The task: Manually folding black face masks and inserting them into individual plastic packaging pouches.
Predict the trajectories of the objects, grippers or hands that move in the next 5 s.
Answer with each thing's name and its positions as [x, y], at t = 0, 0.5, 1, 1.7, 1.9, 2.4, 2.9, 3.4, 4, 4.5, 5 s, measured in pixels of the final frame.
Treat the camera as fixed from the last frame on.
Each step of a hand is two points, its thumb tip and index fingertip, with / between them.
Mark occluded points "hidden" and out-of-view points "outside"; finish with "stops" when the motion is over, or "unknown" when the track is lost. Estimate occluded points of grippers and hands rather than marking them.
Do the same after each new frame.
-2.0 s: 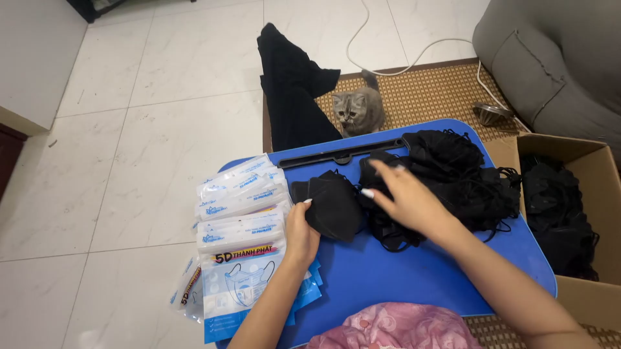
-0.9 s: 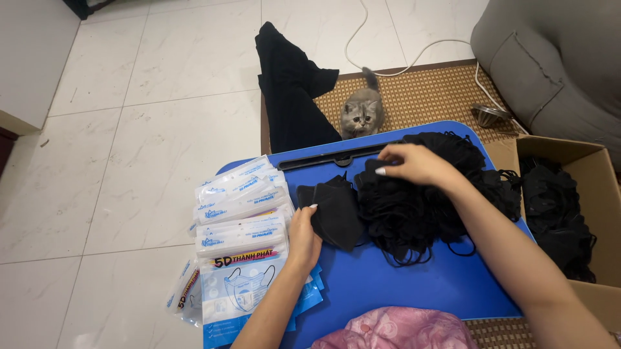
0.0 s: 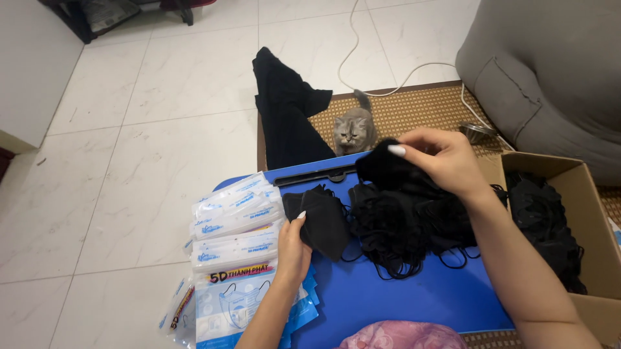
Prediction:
stack of black face masks: [320, 221] [319, 221] [324, 223] [321, 219] [322, 219] [331, 234] [329, 224] [321, 207] [309, 208] [317, 212] [312, 213]
small bunch of black face masks: [390, 170] [362, 173] [371, 201] [374, 190] [373, 214] [346, 225] hidden hidden hidden hidden hidden
thick bunch of black face masks: [388, 229] [388, 229] [388, 229] [388, 229] [388, 229] [388, 229] [388, 229] [388, 229] [389, 236] [393, 240] [376, 206]
left hand: [302, 215]/[308, 204] [303, 216]/[308, 207] [306, 219]/[313, 210] [302, 214]/[310, 205] [306, 214]/[313, 205] [326, 222]/[328, 223] [344, 237]/[326, 202] [315, 225]/[316, 204] [303, 216]/[302, 200] [312, 220]/[308, 203] [310, 219]/[307, 203]
right hand: [397, 153]/[396, 144] [384, 152]/[380, 151] [372, 170]/[357, 162] [380, 178]/[370, 177] [382, 200]/[372, 202] [326, 195]/[321, 210] [327, 208]/[307, 191] [380, 170]/[371, 155] [377, 202]/[379, 192] [373, 216]/[377, 204] [383, 180]/[386, 165]

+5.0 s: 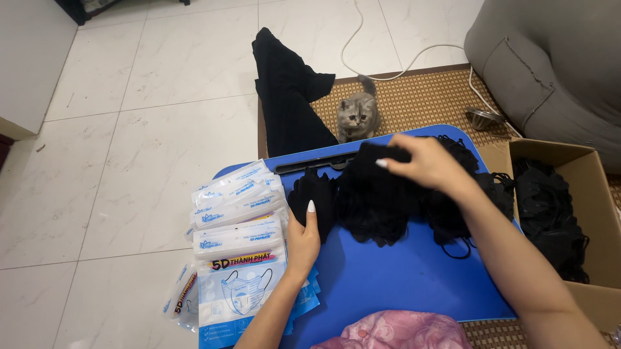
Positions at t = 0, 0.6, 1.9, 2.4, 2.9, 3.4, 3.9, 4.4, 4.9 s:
stack of black face masks: [312, 202] [312, 201] [313, 211] [310, 208] [311, 203] [320, 193] [330, 202] [332, 206] [317, 196]
thick bunch of black face masks: [376, 196] [376, 191] [353, 204] [348, 205] [329, 182] hidden hidden hidden hidden
left hand: [310, 208]/[307, 192] [308, 207]/[306, 193] [329, 210]/[325, 195] [304, 201]/[325, 196] [296, 199]/[311, 193] [322, 208]/[315, 187] [342, 225]/[330, 190] [336, 225]/[331, 194] [311, 200]/[312, 188]
right hand: [385, 169]/[388, 152] [395, 174]/[389, 156] [338, 189]/[329, 162] [354, 181]/[345, 164] [370, 185]/[372, 182] [355, 207]/[352, 175] [319, 225]/[327, 170] [315, 223]/[316, 181] [315, 223]/[310, 192]

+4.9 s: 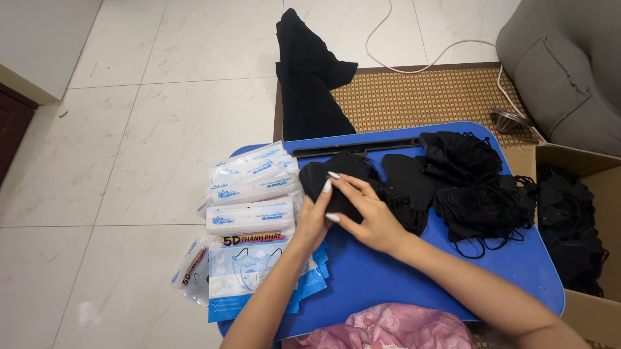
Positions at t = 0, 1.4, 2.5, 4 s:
stack of black face masks: [338, 186] [353, 182] [353, 191] [347, 186]
left hand: [331, 190]/[332, 178] [355, 213]/[343, 176] [360, 210]/[347, 192] [337, 198]/[342, 188]
right hand: [334, 213]/[332, 181] [341, 212]/[361, 157] [332, 219]/[339, 189] [352, 207]/[355, 177]

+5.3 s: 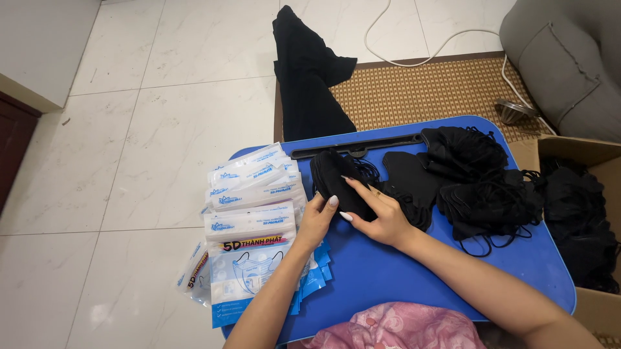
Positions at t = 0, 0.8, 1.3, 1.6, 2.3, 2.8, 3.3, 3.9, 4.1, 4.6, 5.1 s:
left hand: [335, 198]/[341, 189] [336, 198]/[341, 189] [343, 202]/[338, 184] [338, 198]/[335, 181] stops
right hand: [346, 212]/[347, 179] [374, 198]/[365, 175] [348, 210]/[347, 179] [368, 199]/[357, 178] [348, 207]/[348, 177] [354, 202]/[345, 182] [348, 205]/[349, 176] [352, 205]/[351, 177] [344, 210]/[348, 175] [351, 204]/[350, 176] [365, 198]/[357, 177]

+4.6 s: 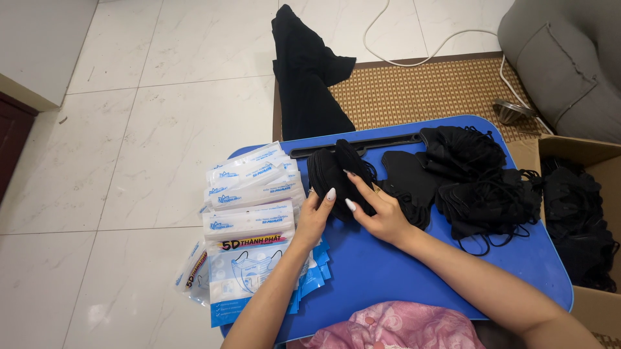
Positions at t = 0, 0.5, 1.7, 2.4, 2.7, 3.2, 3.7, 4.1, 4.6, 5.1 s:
stack of black face masks: [339, 178] [339, 179] [337, 179] [337, 178] [337, 181] [337, 180] [343, 172] [391, 129] [340, 185] [344, 188]
left hand: [331, 196]/[331, 180] [331, 196]/[332, 181] [329, 194]/[328, 178] [329, 195]/[329, 181] [320, 193]/[333, 182] [327, 193]/[334, 180] [326, 193]/[324, 179] [360, 205]/[314, 168] [340, 194]/[333, 169] [351, 208]/[342, 178]
right hand: [351, 203]/[349, 175] [364, 198]/[356, 176] [362, 197]/[357, 170] [348, 204]/[350, 173] [358, 202]/[347, 184] [351, 204]/[344, 180] [386, 174]/[399, 140] [407, 164]/[415, 139] [358, 202]/[347, 188] [325, 219]/[332, 175]

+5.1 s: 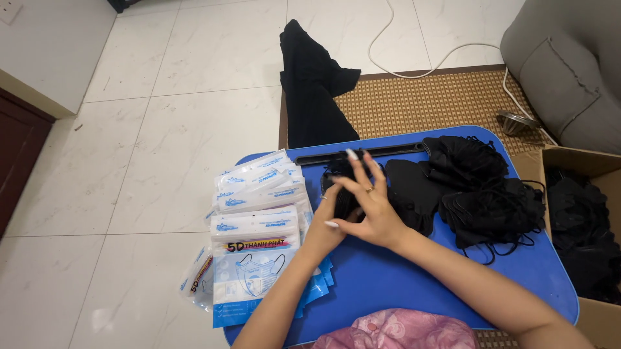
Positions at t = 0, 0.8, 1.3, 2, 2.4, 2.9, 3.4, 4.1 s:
left hand: [354, 211]/[346, 182] [342, 205]/[344, 192] stops
right hand: [329, 222]/[336, 178] [345, 214]/[343, 180] [346, 217]/[348, 178] [346, 216]/[343, 184] [346, 217]/[345, 182] [350, 213]/[348, 179] [369, 202]/[353, 191] [351, 212]/[350, 186]

